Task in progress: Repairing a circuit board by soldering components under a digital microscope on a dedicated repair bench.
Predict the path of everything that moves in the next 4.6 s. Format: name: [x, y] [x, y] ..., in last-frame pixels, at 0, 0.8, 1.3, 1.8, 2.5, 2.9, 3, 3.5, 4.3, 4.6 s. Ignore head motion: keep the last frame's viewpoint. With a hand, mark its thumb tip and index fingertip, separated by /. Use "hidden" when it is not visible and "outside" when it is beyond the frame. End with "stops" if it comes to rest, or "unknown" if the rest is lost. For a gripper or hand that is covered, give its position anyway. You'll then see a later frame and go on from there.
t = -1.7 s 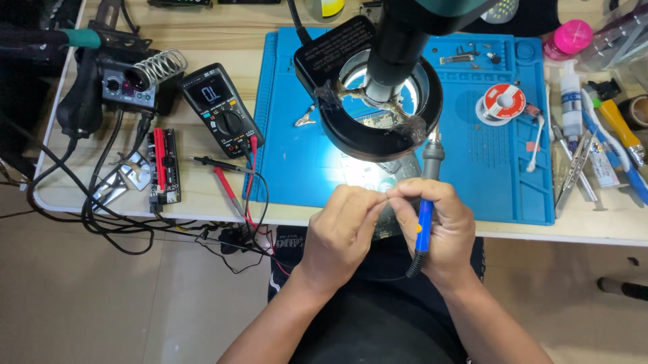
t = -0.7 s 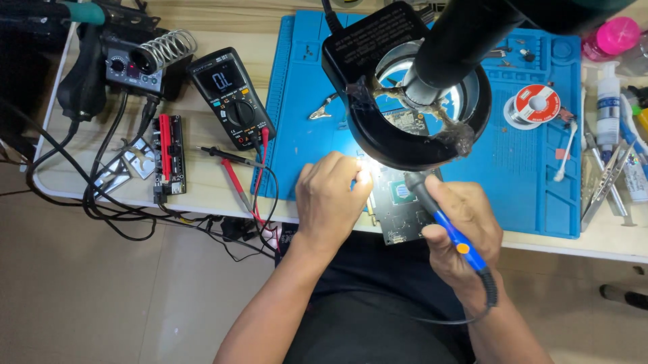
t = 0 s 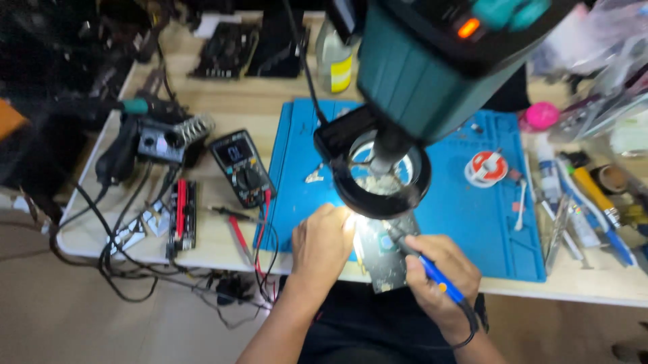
left hand: [347, 222]/[339, 230] [343, 221]/[340, 220] stops

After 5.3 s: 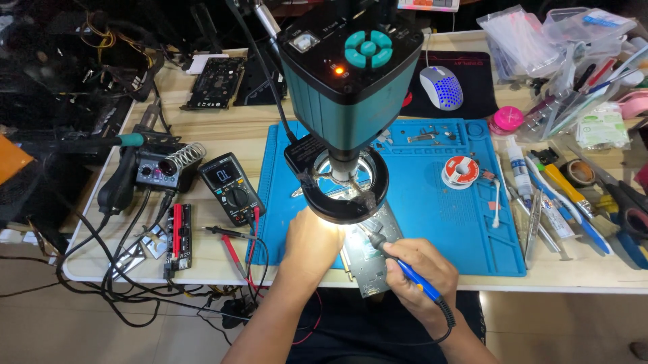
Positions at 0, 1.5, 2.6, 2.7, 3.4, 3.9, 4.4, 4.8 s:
left hand: [328, 226]/[330, 229] [328, 231]/[328, 231] [329, 228]/[328, 232] [329, 228]/[325, 234] [325, 229]/[330, 227] [322, 230]/[332, 226] [330, 244]/[331, 234] [328, 246]/[330, 236]

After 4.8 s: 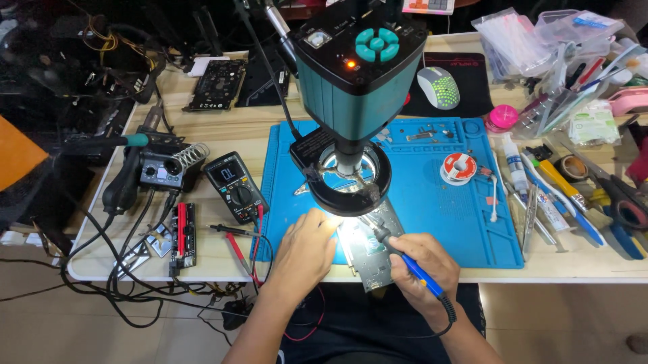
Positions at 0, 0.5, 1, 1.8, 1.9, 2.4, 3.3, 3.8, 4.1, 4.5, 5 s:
blue-handled soldering iron: [405, 258] [435, 303] [350, 313] [326, 300] [326, 299] [331, 295] [327, 290] [323, 256] [322, 254] [315, 232] [320, 234]
flux syringe: [554, 213] [554, 213] [554, 213] [554, 213] [554, 213] [560, 217] [506, 250] [441, 234] [394, 240] [370, 241] [372, 239]
left hand: [330, 242]/[332, 232] [330, 261]/[325, 238] [365, 355]/[360, 345] [334, 326]/[336, 320] [333, 326]/[335, 320] [336, 323]/[337, 315] [330, 317]/[332, 308] [327, 283]/[327, 281] [326, 282]/[327, 279] [322, 261]/[322, 257] [325, 260]/[329, 254]
right hand: [393, 256]/[392, 242] [422, 315]/[426, 294] [359, 338]/[347, 315] [563, 228]/[568, 208] [557, 228]/[562, 209] [566, 232]/[570, 222] [522, 280]/[542, 268] [467, 286]/[461, 255] [433, 291]/[421, 254] [408, 267]/[390, 238] [396, 261]/[381, 237]

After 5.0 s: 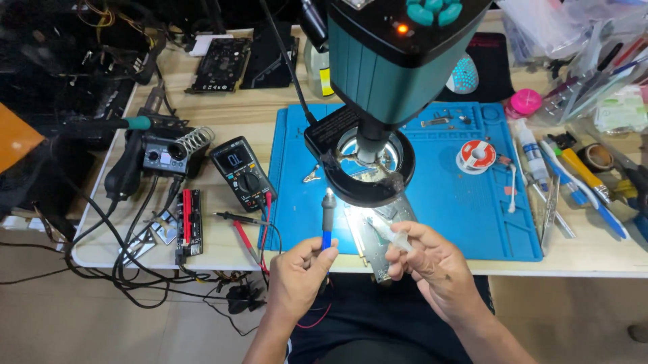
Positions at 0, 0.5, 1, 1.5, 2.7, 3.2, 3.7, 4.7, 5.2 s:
blue-handled soldering iron: [327, 224] [329, 227] [330, 228] [330, 228] [330, 228] [330, 228] [330, 228] [330, 233] [375, 267]
flux syringe: [389, 234] [383, 231] [382, 232] [382, 232] [382, 231] [382, 231] [384, 232] [468, 205] [597, 141]
left hand: [332, 251]/[336, 245] [335, 254]/[335, 246] [335, 254]/[335, 245] [335, 254]/[335, 246] [335, 254]/[335, 246] [335, 255]/[336, 248] [335, 255]/[336, 246] [334, 261]/[337, 247] [380, 301]/[381, 288]
right hand: [409, 254]/[392, 228] [400, 250]/[385, 224] [399, 252]/[385, 225] [399, 252]/[385, 225] [398, 251]/[384, 225] [398, 250]/[383, 225] [398, 250]/[385, 225] [477, 248]/[473, 215] [576, 183]/[589, 154]

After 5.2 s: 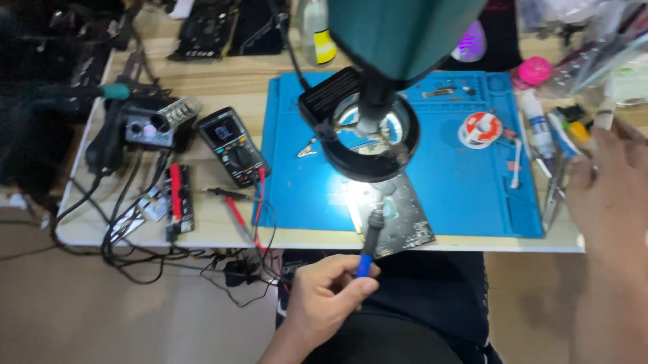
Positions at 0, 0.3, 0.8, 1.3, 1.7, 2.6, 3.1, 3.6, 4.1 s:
blue-handled soldering iron: [369, 248] [412, 247] [509, 247] [525, 252] [510, 251] [459, 256] [456, 246] [434, 222] [440, 215]
flux syringe: [604, 116] [584, 133] stops
red and white solder wire spool: [480, 129] [480, 129] [480, 129] hidden hidden [395, 268] [372, 276] [331, 231] [321, 191]
left hand: [373, 282]/[374, 269] [421, 290]/[411, 285] [508, 298]/[473, 271] [494, 147]/[493, 119] [475, 105]/[480, 93] [422, 255]/[421, 255] [407, 271]/[405, 264] [351, 219]/[351, 223] [328, 186]/[324, 189]
right hand: [578, 161]/[594, 130] [572, 172]/[580, 158] [503, 262]/[491, 248] [530, 266]/[500, 245] [509, 269]/[489, 245] [433, 283]/[430, 257] [417, 264]/[429, 255] [438, 238]/[425, 208] [416, 243]/[434, 221]

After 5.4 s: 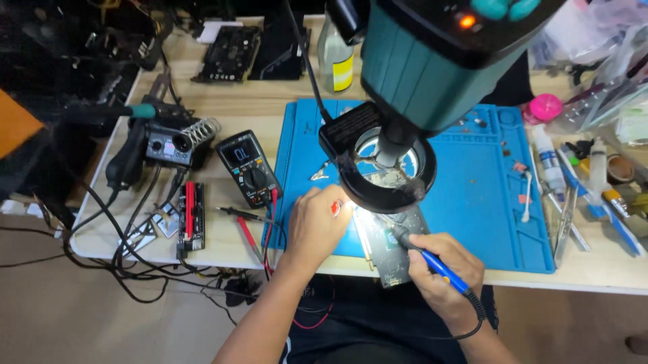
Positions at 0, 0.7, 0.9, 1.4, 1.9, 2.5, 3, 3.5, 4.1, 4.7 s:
blue-handled soldering iron: [423, 255] [422, 255] [422, 256] [423, 257] [422, 255] [422, 254] [423, 255] [424, 256] [444, 263] [519, 333]
left hand: [345, 207]/[341, 208] [341, 207]/[337, 211] [342, 207]/[339, 209] [341, 210]/[339, 210] [341, 209]/[338, 211] [340, 207]/[336, 211] [339, 209]/[336, 209] [333, 199]/[334, 198] [320, 185]/[326, 170] [436, 194]/[430, 187]
right hand: [412, 250]/[412, 243] [411, 249]/[409, 241] [411, 248]/[408, 241] [411, 250]/[409, 241] [412, 249]/[410, 241] [411, 249]/[409, 240] [412, 248]/[410, 240] [413, 249]/[412, 240] [436, 267]/[442, 251] [499, 341]/[522, 325]

